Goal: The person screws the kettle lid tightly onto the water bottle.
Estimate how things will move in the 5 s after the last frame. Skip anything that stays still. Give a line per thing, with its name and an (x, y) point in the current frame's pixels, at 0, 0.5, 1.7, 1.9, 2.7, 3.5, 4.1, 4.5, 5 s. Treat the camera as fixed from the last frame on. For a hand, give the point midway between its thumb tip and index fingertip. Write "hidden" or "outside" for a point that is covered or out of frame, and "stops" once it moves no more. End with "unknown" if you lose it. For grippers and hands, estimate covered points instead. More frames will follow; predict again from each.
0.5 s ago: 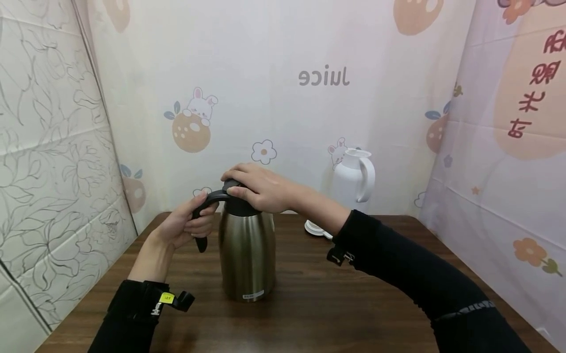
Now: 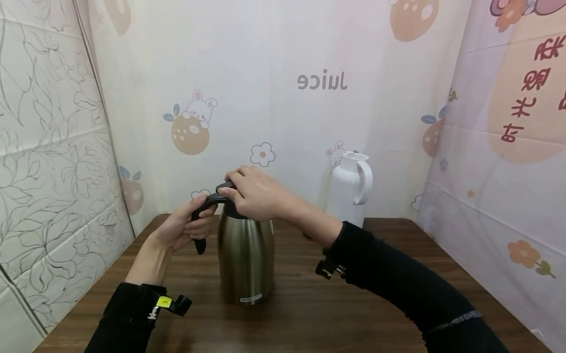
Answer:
stainless steel kettle with black handle: (245, 251) (246, 251) (247, 250) (248, 250) (249, 249) (255, 236) (255, 234) (259, 240) (254, 230)
black kettle lid: (233, 189) (236, 187) (235, 188) (237, 187) (239, 184) (249, 176) (251, 175) (255, 177) (250, 172)
left hand: (209, 206) (211, 207) (210, 208) (210, 208) (214, 214) (251, 222) (251, 222) (255, 227) (252, 214)
right hand: (230, 188) (233, 191) (236, 187) (242, 192) (249, 192) (264, 180) (270, 175) (289, 181) (302, 193)

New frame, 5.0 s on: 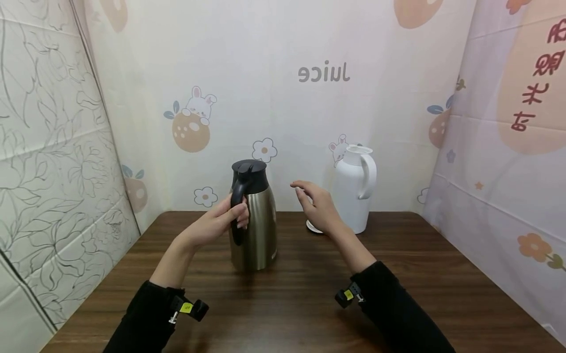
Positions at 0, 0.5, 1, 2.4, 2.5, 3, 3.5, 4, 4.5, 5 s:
stainless steel kettle with black handle: (253, 225) (246, 212) (236, 206) (224, 196) stops
black kettle lid: (249, 167) (238, 160) (227, 155) (215, 150) stops
left hand: (252, 209) (245, 194) (233, 185) (218, 177) (218, 177) (218, 178) (215, 163) (246, 165) (267, 180) (270, 183)
right hand: (302, 187) (320, 194) (335, 195) (338, 199) (338, 200) (338, 200) (337, 199) (330, 199) (319, 207) (316, 215)

